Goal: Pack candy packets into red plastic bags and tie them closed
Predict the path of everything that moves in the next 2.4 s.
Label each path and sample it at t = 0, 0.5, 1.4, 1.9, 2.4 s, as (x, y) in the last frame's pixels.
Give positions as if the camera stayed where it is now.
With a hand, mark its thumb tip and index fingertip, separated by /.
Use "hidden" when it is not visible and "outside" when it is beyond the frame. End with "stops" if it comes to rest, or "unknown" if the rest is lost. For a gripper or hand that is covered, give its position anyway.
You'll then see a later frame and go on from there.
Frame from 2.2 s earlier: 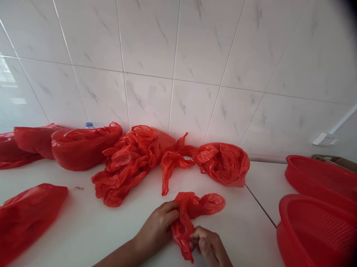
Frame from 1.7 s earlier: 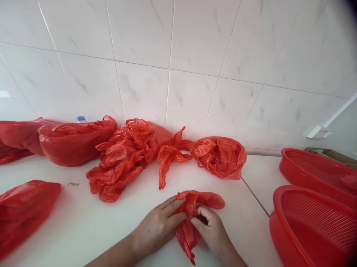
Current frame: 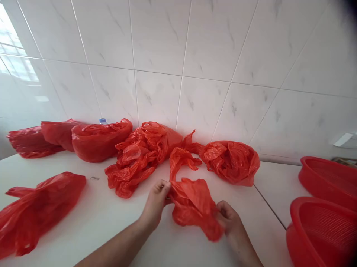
red plastic bag: (195, 206) (200, 202) (199, 206) (201, 216) (203, 226)
left hand: (172, 185)/(171, 194) (173, 199)/(178, 187) (177, 193)/(177, 200) (162, 215)/(163, 195) (172, 229)/(183, 222)

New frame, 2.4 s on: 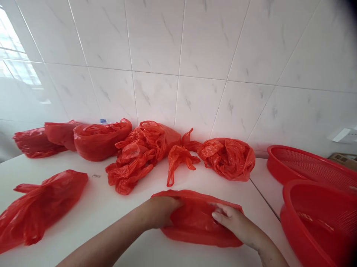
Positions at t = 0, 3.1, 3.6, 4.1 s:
red plastic bag: (198, 218) hidden hidden (206, 215)

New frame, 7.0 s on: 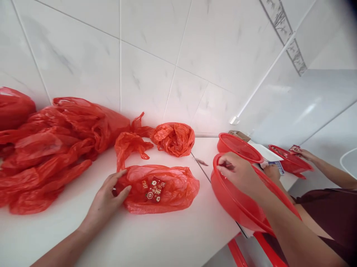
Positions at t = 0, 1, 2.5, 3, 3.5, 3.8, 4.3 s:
red plastic bag: (158, 189) (155, 192) (156, 192) (154, 191) (154, 172) (156, 169) (155, 179)
single red candy packet: (201, 162) (158, 165) (166, 184) (167, 183) hidden hidden hidden
left hand: (128, 184)/(127, 171) (126, 186)/(129, 173) (123, 185)/(122, 187) (114, 169)/(110, 173) (103, 124)/(102, 129) (116, 123)/(112, 121) (160, 152)/(161, 141)
right hand: (223, 166)/(223, 167) (157, 164)/(160, 163) (188, 180)/(186, 184) (187, 177)/(186, 180) (208, 137)/(207, 138) (200, 133)/(198, 141) (162, 155)/(158, 150)

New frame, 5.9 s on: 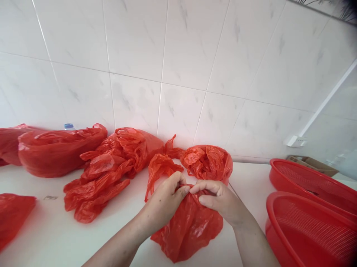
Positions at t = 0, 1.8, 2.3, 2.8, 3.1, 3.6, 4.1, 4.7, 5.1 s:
red plastic bag: (187, 226) (179, 223) (176, 221) (181, 219) (178, 222) (183, 225) (187, 228) (190, 230) (186, 240)
right hand: (200, 195)/(191, 191) (176, 223)/(179, 204) (177, 211)/(177, 222) (188, 213)/(188, 219) (184, 222)/(185, 220) (193, 203)/(188, 201) (194, 204)/(194, 210) (204, 195)/(204, 202) (184, 211)/(179, 206)

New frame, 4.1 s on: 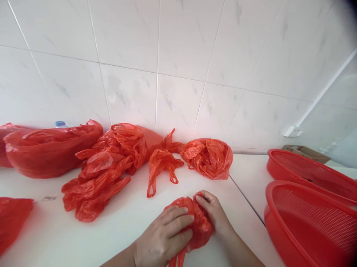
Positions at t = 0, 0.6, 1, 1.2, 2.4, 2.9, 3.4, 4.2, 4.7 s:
red plastic bag: (191, 221) (194, 222) (191, 232) (188, 234) (103, 261) outside (28, 205) (26, 208) (26, 208)
red plastic bag: (162, 162) (162, 162) (162, 162) (162, 162) (162, 162) (162, 162) (162, 162) (167, 179) (178, 182)
left hand: (187, 242)/(191, 236) (196, 261)/(194, 256) (190, 251)/(189, 202) (187, 240)/(185, 200) (92, 264)/(106, 234) outside (16, 216)/outside (153, 190)/(153, 177) (158, 192)/(158, 187)
right hand: (196, 197)/(197, 203) (205, 188)/(206, 195) (187, 205)/(182, 200) (184, 208)/(180, 209) unknown

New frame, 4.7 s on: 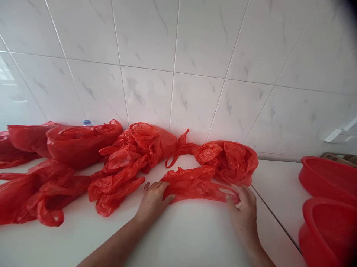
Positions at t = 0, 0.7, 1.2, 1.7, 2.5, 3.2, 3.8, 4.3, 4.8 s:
red plastic bag: (192, 185) (199, 201) (195, 214) (201, 225) (208, 229) (205, 231) (210, 234) (215, 236) (213, 237)
left hand: (172, 194)/(172, 188) (162, 177)/(164, 183) (166, 183)/(166, 184) (187, 234)/(191, 210) (191, 240)/(197, 218) (188, 223)/(191, 213) (195, 254)/(204, 216) (213, 258)/(212, 228) (209, 252)/(205, 233)
right hand: (229, 193)/(231, 185) (212, 212)/(216, 205) (208, 233)/(204, 223) (216, 230)/(210, 212) (230, 199)/(225, 201) (217, 232)/(211, 213) (212, 218)/(204, 207) (220, 199)/(215, 201) (214, 208)/(211, 205)

